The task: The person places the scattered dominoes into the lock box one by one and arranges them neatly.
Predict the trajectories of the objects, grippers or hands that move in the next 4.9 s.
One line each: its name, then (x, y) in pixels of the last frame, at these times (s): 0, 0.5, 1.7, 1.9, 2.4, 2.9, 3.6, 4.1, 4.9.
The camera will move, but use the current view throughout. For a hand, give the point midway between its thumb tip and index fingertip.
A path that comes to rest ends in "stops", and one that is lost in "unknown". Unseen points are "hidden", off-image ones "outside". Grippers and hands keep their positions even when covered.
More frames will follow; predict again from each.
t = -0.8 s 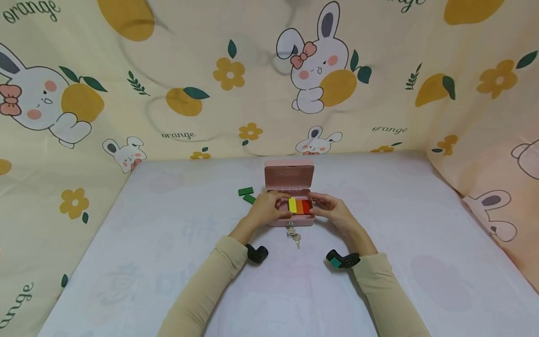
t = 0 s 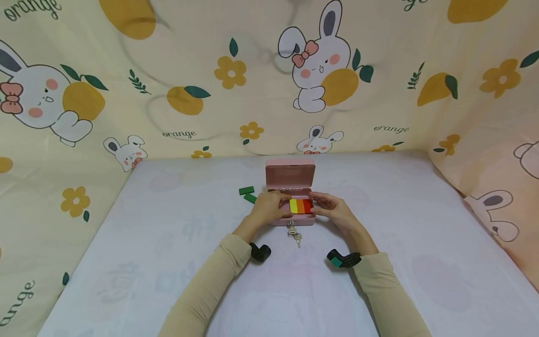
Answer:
left hand: (298, 206) (298, 207) (295, 204) (294, 203) (289, 200) (284, 202) (274, 203) (271, 205) (267, 209)

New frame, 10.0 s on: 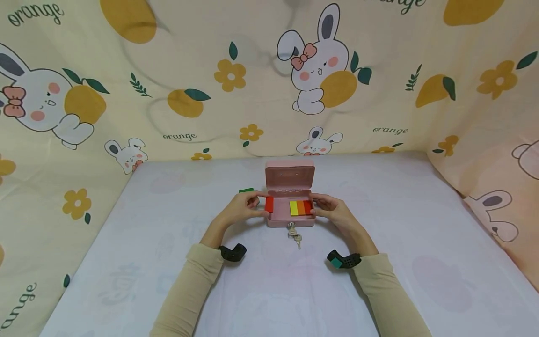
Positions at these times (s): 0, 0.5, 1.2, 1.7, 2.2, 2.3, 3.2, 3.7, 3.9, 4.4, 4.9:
red domino: (269, 204) (274, 206) (280, 206) (283, 206) stops
left hand: (275, 205) (280, 206) (287, 207) (289, 208) (291, 209) (292, 209) (292, 208) (292, 208) (292, 208) (292, 207) (288, 206)

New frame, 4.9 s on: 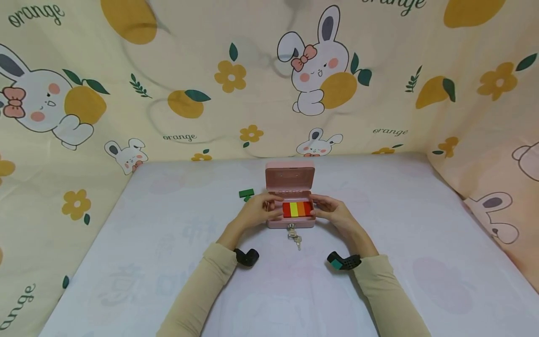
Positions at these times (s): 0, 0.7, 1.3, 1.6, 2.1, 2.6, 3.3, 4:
left hand: (288, 207) (278, 201) (267, 196) (262, 198) (258, 200) stops

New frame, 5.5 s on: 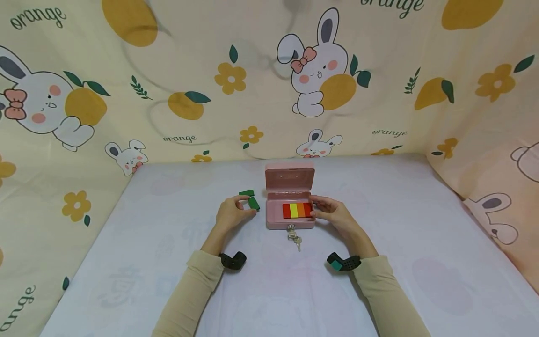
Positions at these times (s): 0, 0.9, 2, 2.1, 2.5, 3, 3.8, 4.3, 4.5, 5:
green domino: (254, 204) (256, 204) (260, 204) (260, 204) (264, 204) (267, 204) (272, 204) (274, 205) stops
left hand: (258, 203) (261, 204) (264, 205) (264, 205) (267, 205) (271, 204) (277, 204) (279, 207) stops

